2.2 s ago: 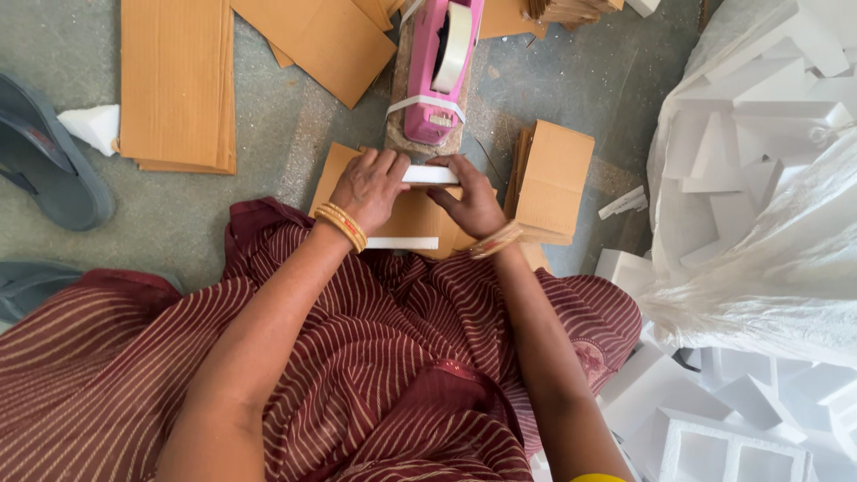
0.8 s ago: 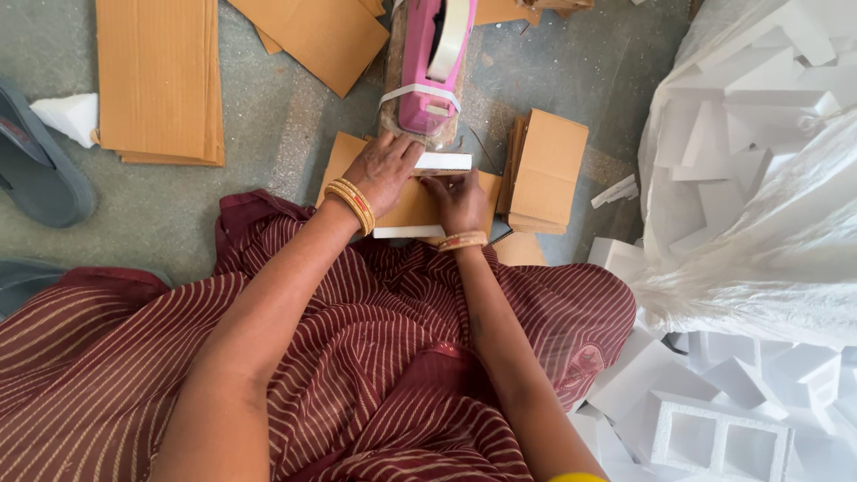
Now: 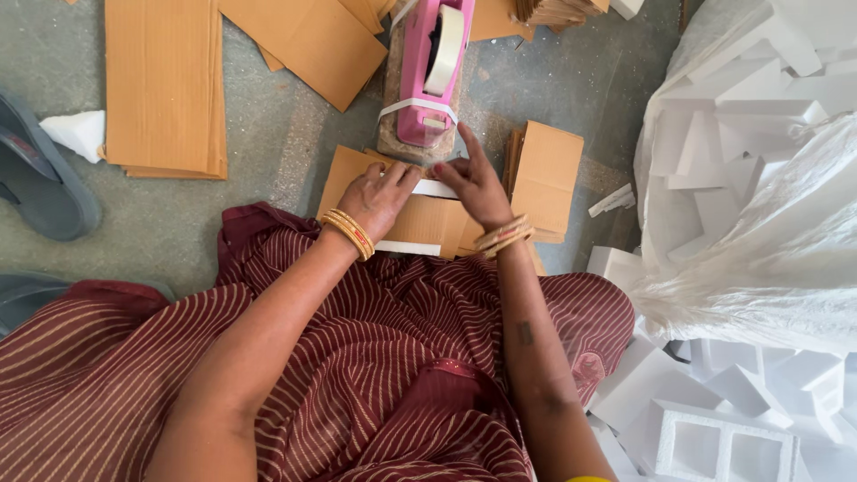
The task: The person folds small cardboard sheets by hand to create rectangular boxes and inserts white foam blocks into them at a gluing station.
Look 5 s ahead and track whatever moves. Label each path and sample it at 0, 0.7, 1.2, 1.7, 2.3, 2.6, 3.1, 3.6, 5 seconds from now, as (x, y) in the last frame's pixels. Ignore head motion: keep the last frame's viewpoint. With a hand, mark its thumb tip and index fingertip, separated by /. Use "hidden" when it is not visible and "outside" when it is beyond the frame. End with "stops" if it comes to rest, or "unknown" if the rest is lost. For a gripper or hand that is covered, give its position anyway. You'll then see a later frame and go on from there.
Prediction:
taped cardboard and foam corner piece: (418, 217) (421, 219) (416, 218) (395, 200) (412, 200) (429, 202) (427, 201) (423, 199) (415, 230)
left hand: (396, 194)/(414, 170) (396, 202)/(418, 182) (387, 199)/(383, 179) (396, 233)/(388, 235) (403, 193)/(396, 144) (409, 190)/(404, 172) (399, 183)/(404, 158) (408, 186)/(410, 162) (392, 218)/(405, 205)
right hand: (440, 166)/(464, 122) (431, 182)/(457, 127) (454, 176)/(452, 164) (428, 207)/(449, 159) (434, 194)/(426, 140) (443, 185)/(452, 150) (448, 149)/(448, 162) (431, 189)/(437, 195) (431, 201)/(443, 162)

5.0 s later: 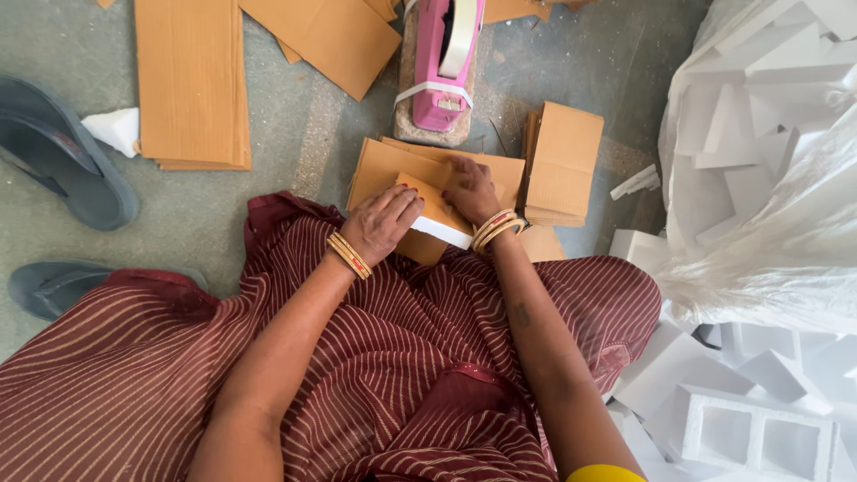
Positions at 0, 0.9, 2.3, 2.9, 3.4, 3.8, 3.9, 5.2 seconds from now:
taped cardboard and foam corner piece: (428, 221) (414, 174) (437, 163) (440, 165) (441, 175) (438, 177) (435, 184) (464, 240)
left hand: (405, 209)/(417, 195) (418, 192)/(393, 125) (424, 161)/(421, 126) (424, 171)/(419, 137) (423, 180)/(420, 148) (420, 184)/(420, 153) (417, 191)/(419, 161) (472, 225)/(454, 165)
right hand: (444, 193)/(456, 154) (459, 193)/(450, 152) (441, 170)/(447, 179) (466, 147)/(484, 108) (450, 128)/(471, 88) (441, 148)/(468, 93) (438, 160)/(467, 103) (496, 213)/(487, 204)

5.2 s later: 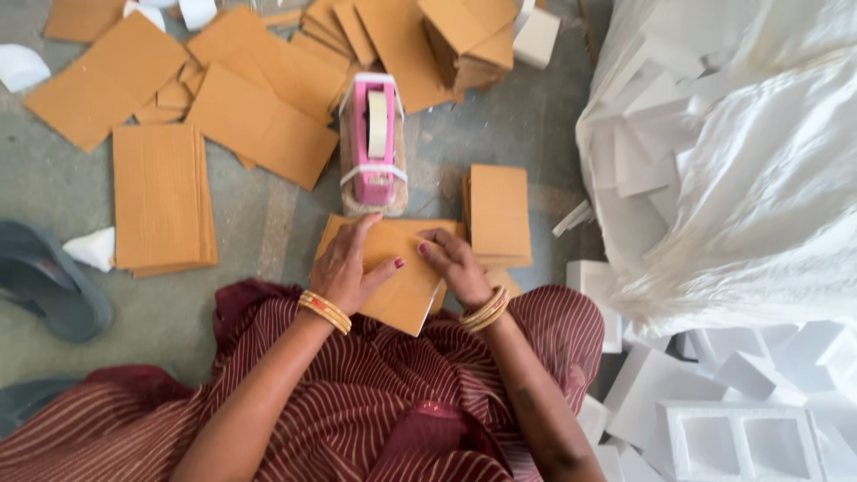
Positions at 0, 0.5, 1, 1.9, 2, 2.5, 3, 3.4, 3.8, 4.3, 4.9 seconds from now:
taped cardboard and foam corner piece: (399, 278) (452, 284) hidden hidden hidden hidden hidden hidden hidden hidden hidden
white L-shaped foam block: hidden hidden hidden hidden hidden hidden hidden (464, 193) (384, 247) (379, 253) (394, 252)
long brown cardboard sheet: (341, 234) (341, 234) (341, 234) (341, 234) (341, 234) (424, 236) (405, 246) (336, 257) (312, 270) stops
left hand: (400, 263)/(375, 214) (344, 271)/(329, 257) (342, 282)/(324, 244) (349, 278)/(330, 233) (347, 281)/(327, 235) (348, 281)/(329, 241) (334, 255)/(323, 248) (288, 248)/(281, 251) (311, 260)/(290, 240) (328, 262)/(309, 248) (334, 245)/(324, 243)
right hand: (425, 250)/(418, 245) (456, 228)/(449, 215) (560, 73)/(572, 59) (679, 139)/(723, 114) (667, 137)/(702, 121) (670, 131)/(708, 80) (647, 138)/(678, 124) (486, 230)/(502, 214) (383, 280)/(406, 255) (366, 288)/(385, 267) (375, 290)/(393, 268)

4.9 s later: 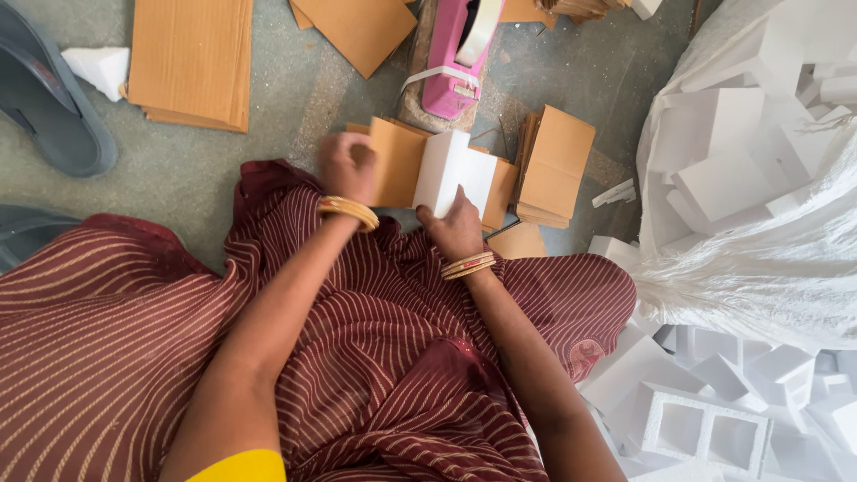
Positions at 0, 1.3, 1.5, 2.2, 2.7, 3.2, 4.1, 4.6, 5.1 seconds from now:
white L-shaped foam block: (453, 174) (422, 174) (430, 176) (451, 159) (441, 179) (461, 161) (437, 176) (418, 182) (410, 177)
long brown cardboard sheet: (399, 166) (430, 134) (430, 134) (432, 133) hidden hidden hidden hidden hidden
small creased cardboard sheet: (557, 162) (557, 162) (557, 162) (557, 162) (557, 162) (562, 155) (461, 219) (436, 189) (439, 189)
left hand: (385, 148)/(374, 143) (394, 178)/(377, 162) (404, 182)/(384, 169) (406, 187)/(386, 167) (428, 151)/(440, 124) (435, 141)/(447, 116) (432, 159)/(439, 134) (437, 148)/(437, 133) (442, 152)/(442, 147)
right hand: (423, 210)/(445, 191) (491, 166)/(490, 176) (485, 172)/(486, 184) (470, 200)/(497, 186) (444, 207)/(469, 215) (564, 156)/(585, 104) (507, 214)/(504, 200) (462, 164)/(463, 155) (464, 172)/(468, 158)

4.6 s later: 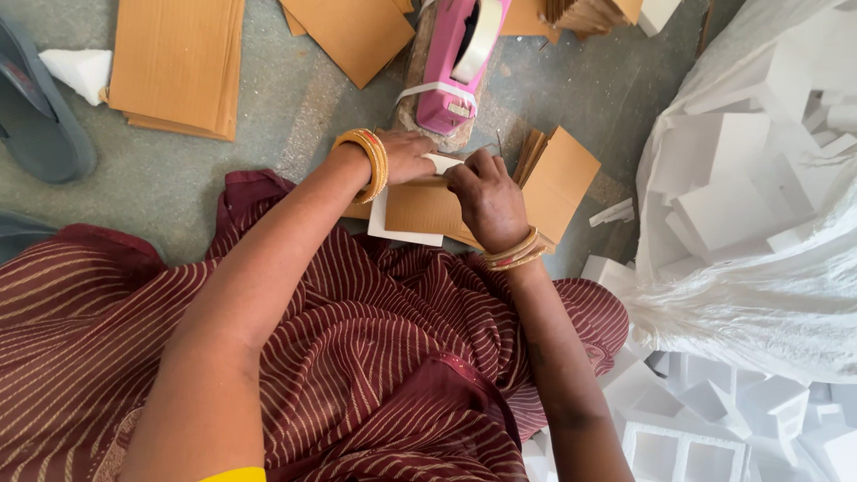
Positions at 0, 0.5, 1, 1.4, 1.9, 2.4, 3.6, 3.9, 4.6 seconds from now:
white L-shaped foam block: (408, 198) (401, 193) (418, 190) (428, 190) (429, 193) (440, 188) (437, 177) stops
left hand: (431, 166)/(431, 150) (435, 171)/(435, 165) (437, 174)/(438, 162) (435, 175)/(438, 164) (447, 185)/(427, 161) (432, 190)/(430, 154) (421, 171)/(423, 143) stops
right hand: (454, 187)/(455, 179) (455, 196)/(460, 182) (451, 215)/(456, 206) (443, 193)/(457, 170) (444, 192)/(458, 144) (443, 187)/(473, 142) (486, 158)/(478, 137) (477, 88)/(467, 100) (437, 180)/(435, 187)

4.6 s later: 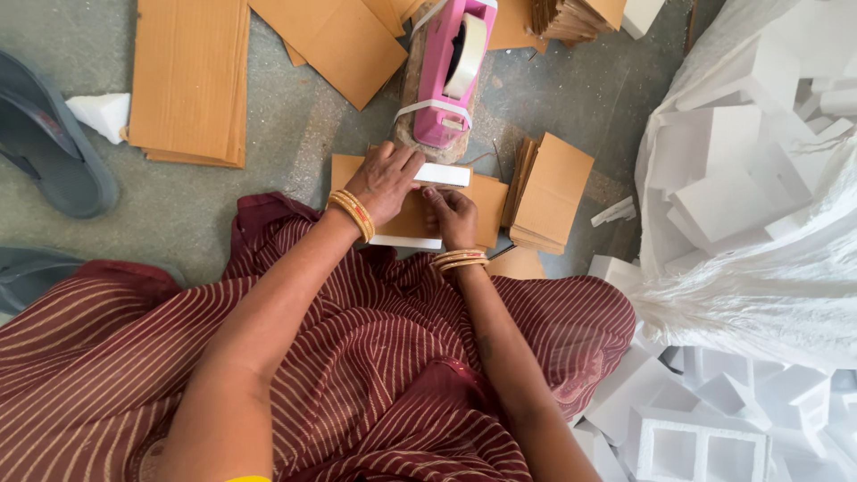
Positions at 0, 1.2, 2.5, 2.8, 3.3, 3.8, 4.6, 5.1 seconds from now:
white L-shaped foam block: (431, 185) (429, 197) (426, 166) (431, 178) (447, 178) (444, 176) (442, 177) (434, 187)
long brown cardboard sheet: hidden (426, 175) hidden hidden (451, 165) hidden hidden (427, 167)
small creased cardboard sheet: (408, 216) (422, 218) (421, 200) (419, 219) (433, 216) (416, 217) (429, 218) (426, 221)
left hand: (413, 185)/(419, 164) (402, 187)/(419, 163) (416, 236)/(396, 229) (405, 183)/(430, 147) (420, 188)/(421, 165) (414, 185)/(421, 161) (408, 177)/(414, 162) (399, 191)/(416, 169)
right hand: (432, 191)/(431, 198) (441, 169)/(467, 120) (434, 184)/(438, 132) (429, 194)/(442, 134) (472, 102)/(466, 116) (436, 196)/(433, 200) (457, 148)/(473, 111) (442, 169)/(465, 124)

